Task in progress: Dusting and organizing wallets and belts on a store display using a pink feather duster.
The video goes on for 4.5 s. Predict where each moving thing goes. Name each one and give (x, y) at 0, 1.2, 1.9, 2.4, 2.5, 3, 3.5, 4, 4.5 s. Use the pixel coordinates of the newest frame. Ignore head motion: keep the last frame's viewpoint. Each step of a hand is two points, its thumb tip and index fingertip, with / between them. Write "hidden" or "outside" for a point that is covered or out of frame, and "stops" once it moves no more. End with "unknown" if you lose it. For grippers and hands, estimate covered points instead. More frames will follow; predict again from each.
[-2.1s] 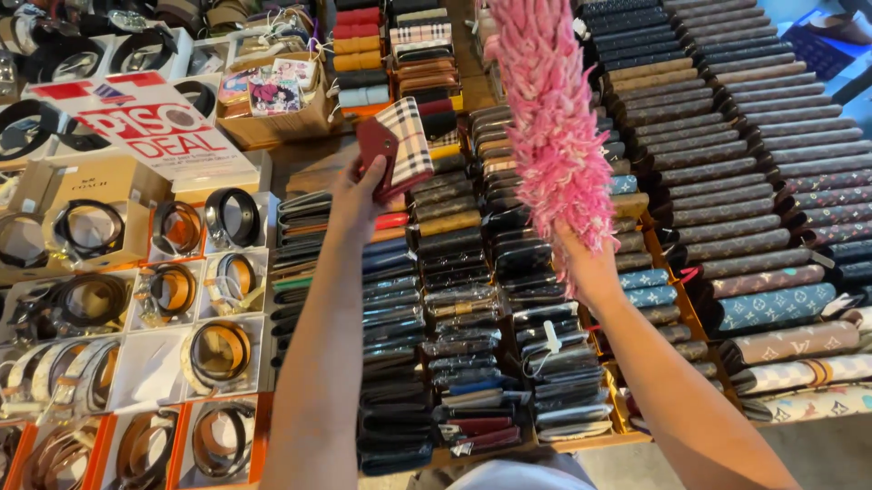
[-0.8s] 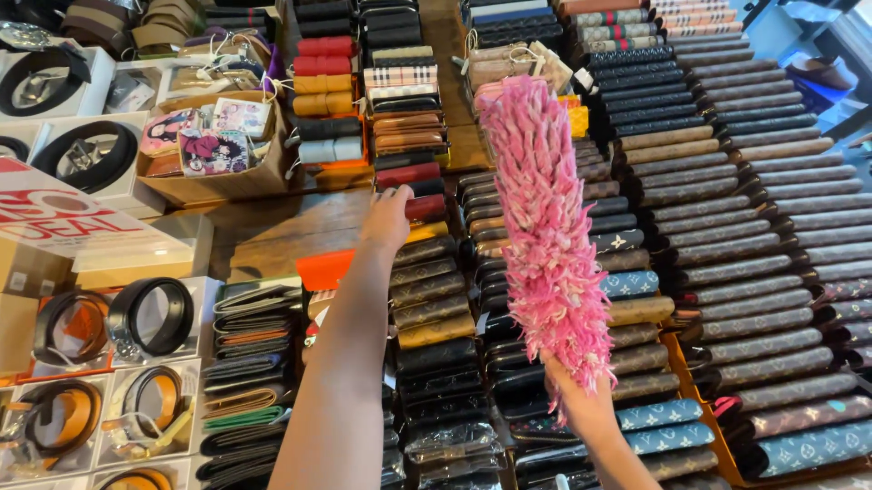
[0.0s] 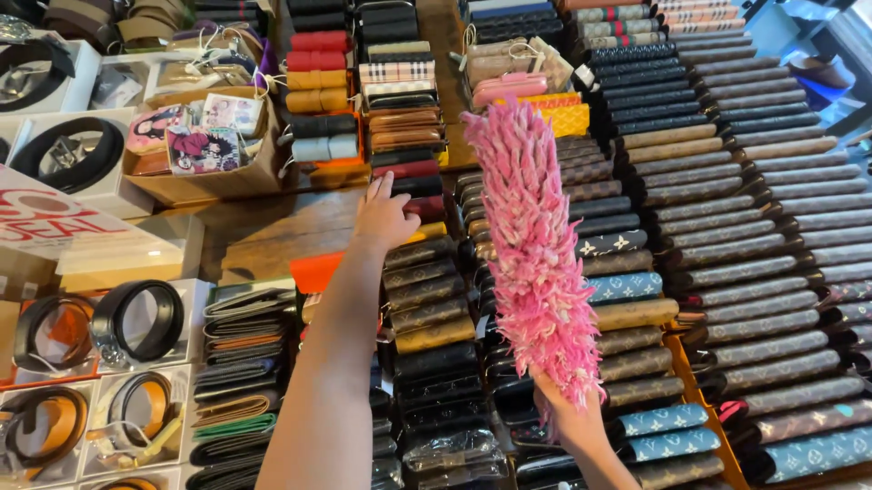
pink feather duster: (534, 252) (553, 272) (546, 289) (571, 279) (512, 305) (537, 306) (548, 257) (560, 273) (542, 273)
black and plaid wallet: (418, 186) (407, 169) (422, 264) (388, 276) (390, 281) (409, 310) (404, 303) (366, 179) (400, 188)
left hand: (410, 216)/(408, 196) (380, 181)/(384, 177) (394, 299)/(391, 271) (373, 323)/(393, 310) (392, 321)/(417, 322) (425, 348)/(464, 353) (415, 336)/(446, 339) (350, 217)/(328, 186) (371, 202)/(375, 178)
right hand: (536, 373)/(539, 372) (546, 386)/(551, 387) (593, 418)/(594, 403) (606, 426)/(603, 428) (590, 445)/(586, 433) (615, 439)/(603, 420) (577, 391)/(576, 385) (573, 403)/(574, 408) (559, 395)/(557, 402)

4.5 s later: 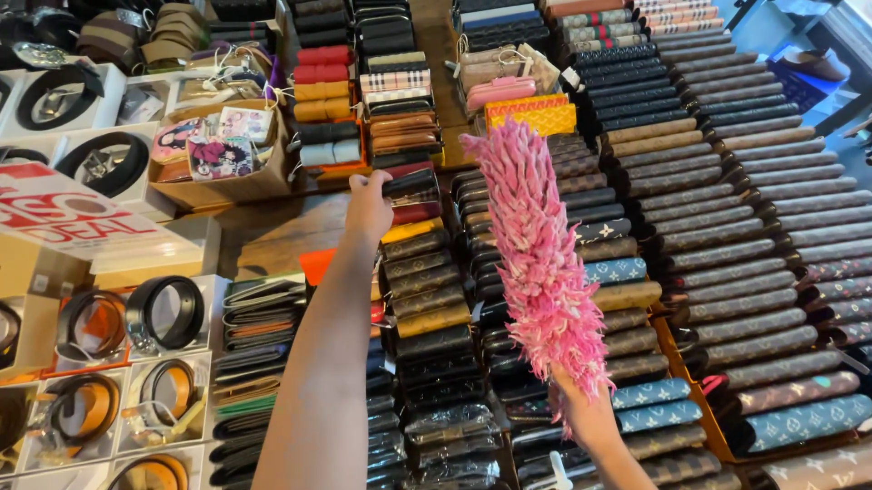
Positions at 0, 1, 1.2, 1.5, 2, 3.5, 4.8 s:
pink feather duster: (540, 259) (513, 178) (521, 197) (533, 204) (540, 245) (575, 274) (573, 264)
burgundy and plaid wallet: (409, 169) (409, 169) (401, 175) (403, 167) (373, 158) (414, 309) (398, 225)
left hand: (384, 199)/(388, 178) (389, 179)/(375, 161) (388, 182)/(373, 168) (390, 173)/(381, 159) (336, 158)/(334, 161) (371, 320)/(405, 300) (366, 234)/(379, 231)
right hand: (557, 367)/(556, 375) (521, 286)/(522, 290) (525, 305)/(525, 314) (536, 309)/(532, 313) (551, 351)/(551, 355) (597, 410)/(595, 412) (588, 392)/(586, 398)

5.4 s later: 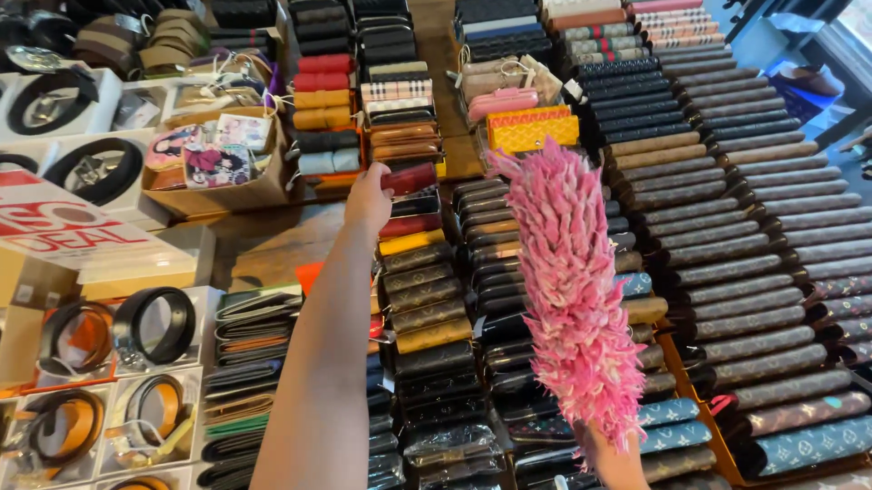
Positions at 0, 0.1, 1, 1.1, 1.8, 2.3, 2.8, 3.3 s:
pink feather duster: (576, 293) (571, 297) (554, 297) (556, 291) (566, 291) (482, 330) (517, 364) (529, 354)
burgundy and plaid wallet: (409, 180) (408, 182) (412, 198) stops
black and plaid wallet: (410, 162) (410, 162) (402, 180) (409, 176) (372, 163) (423, 229) (411, 366) (399, 377)
left hand: (389, 191)/(386, 171) (387, 193)/(386, 175) (388, 190)/(383, 187) (394, 185)/(380, 172) (356, 173)/(344, 169) (386, 300)/(379, 278) (388, 389)/(391, 360) (357, 412)/(365, 390)
right hand: (589, 420)/(584, 420) (586, 421)/(583, 415) (575, 427)/(571, 413) (578, 427)/(577, 417) (581, 409)/(579, 419) (555, 435)/(550, 415) (594, 481)/(580, 458) outside/(584, 480)

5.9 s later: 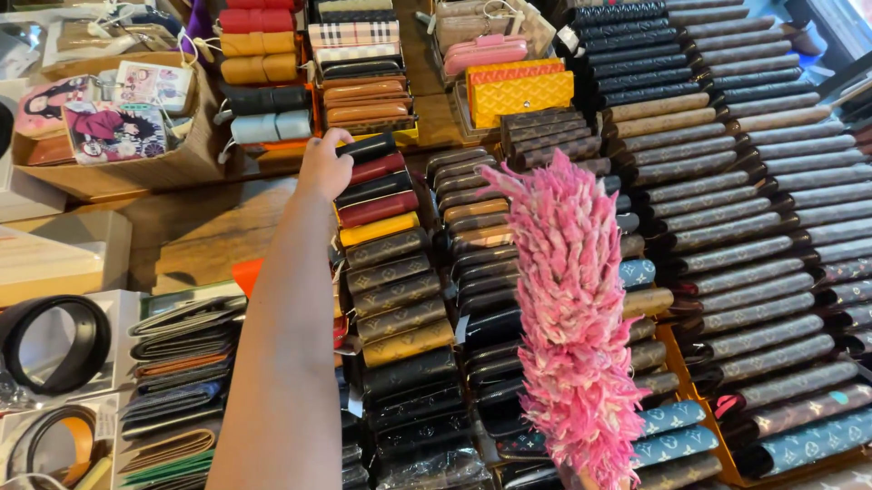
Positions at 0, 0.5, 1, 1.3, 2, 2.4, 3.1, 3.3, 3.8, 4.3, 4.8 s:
pink feather duster: hidden hidden hidden (595, 254) (777, 398) outside outside outside outside outside outside
black and plaid wallet: (365, 147) (366, 145) (379, 135) stops
left hand: (345, 158)/(347, 138) (368, 154)/(347, 135) (372, 158)/(329, 122) (422, 241)/(402, 200) outside outside outside outside outside outside outside

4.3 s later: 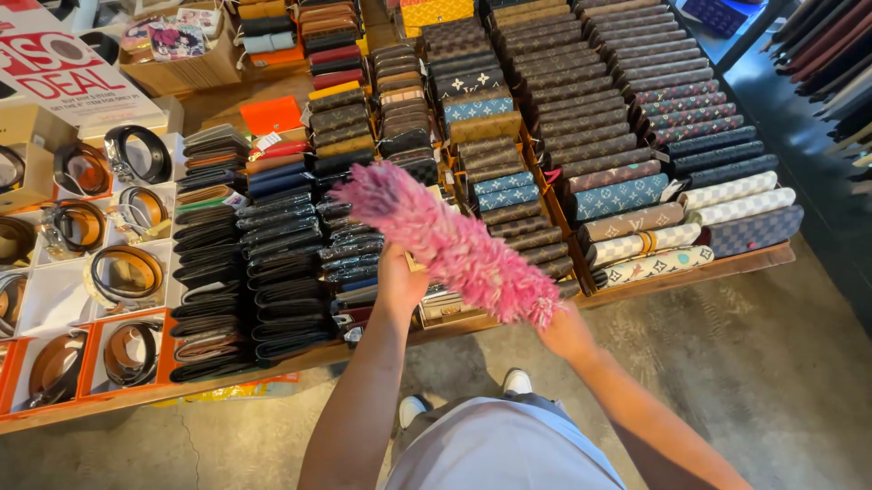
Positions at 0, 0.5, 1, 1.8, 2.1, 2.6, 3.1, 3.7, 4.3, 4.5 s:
pink feather duster: (456, 248) (481, 224) (526, 169) (532, 172) (520, 181) (516, 182) (514, 191) (501, 194) (447, 242) (498, 195)
beige card holder: (416, 259) (418, 227) (406, 213) (451, 260) (464, 263) stops
plastic-wrapped striped tan card holder: (450, 306) (450, 306) (450, 306) (450, 306) (450, 306) (450, 306) (450, 306) (460, 259) (409, 203) (415, 191)
left hand: (407, 229)/(416, 211) (391, 220)/(401, 203) (395, 214)/(415, 205) (442, 271)/(437, 258) (459, 288)/(458, 276) (458, 299)/(454, 283) (441, 287)/(444, 276) (432, 268)/(431, 262) (393, 225)/(384, 217) (382, 214)/(376, 212)
right hand: (527, 311)/(522, 299) (547, 302)/(539, 291) (568, 278)/(564, 272) (561, 272)/(561, 277) (554, 279)/(556, 281) (556, 286)/(557, 287) (548, 294)/(549, 292) (526, 293)/(522, 304) (527, 317)/(524, 314) (549, 299)/(545, 289)

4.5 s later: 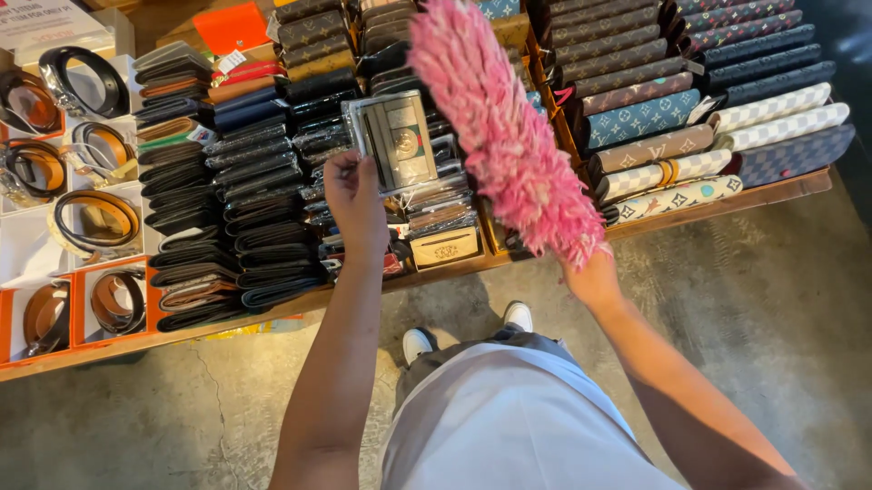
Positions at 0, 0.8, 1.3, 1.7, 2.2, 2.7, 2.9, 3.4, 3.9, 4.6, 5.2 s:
pink feather duster: (500, 133) (440, 181) (556, 115) (540, 121) (546, 129) (541, 132) (539, 135) (489, 138) (473, 136) (484, 147) (530, 118)
plastic-wrapped striped tan card holder: (392, 142) (391, 108) (450, 212) (457, 228) (474, 237) (460, 248) stops
plastic-wrapped black card holder: hidden hidden hidden hidden (450, 215) (450, 215) (450, 215) (449, 219) (436, 208) (401, 149) (357, 135)
left hand: (367, 159)/(360, 157) (377, 144)/(391, 148) (442, 216)/(427, 200) (453, 239)/(441, 222) (457, 260)/(453, 237) (460, 259)/(462, 233) (447, 240)/(444, 218) (443, 232)/(444, 220) (424, 207)/(422, 203) (375, 157)/(372, 153) (364, 155)/(383, 140)
right hand: (552, 250)/(549, 239) (544, 263)/(544, 239) (583, 229)/(583, 227) (574, 235)/(574, 229) (576, 244)/(577, 241) (571, 245)/(573, 239) (570, 248)/(573, 242) (509, 248)/(508, 255) (485, 241)/(478, 231) (547, 248)/(542, 239) (563, 249)/(564, 247)

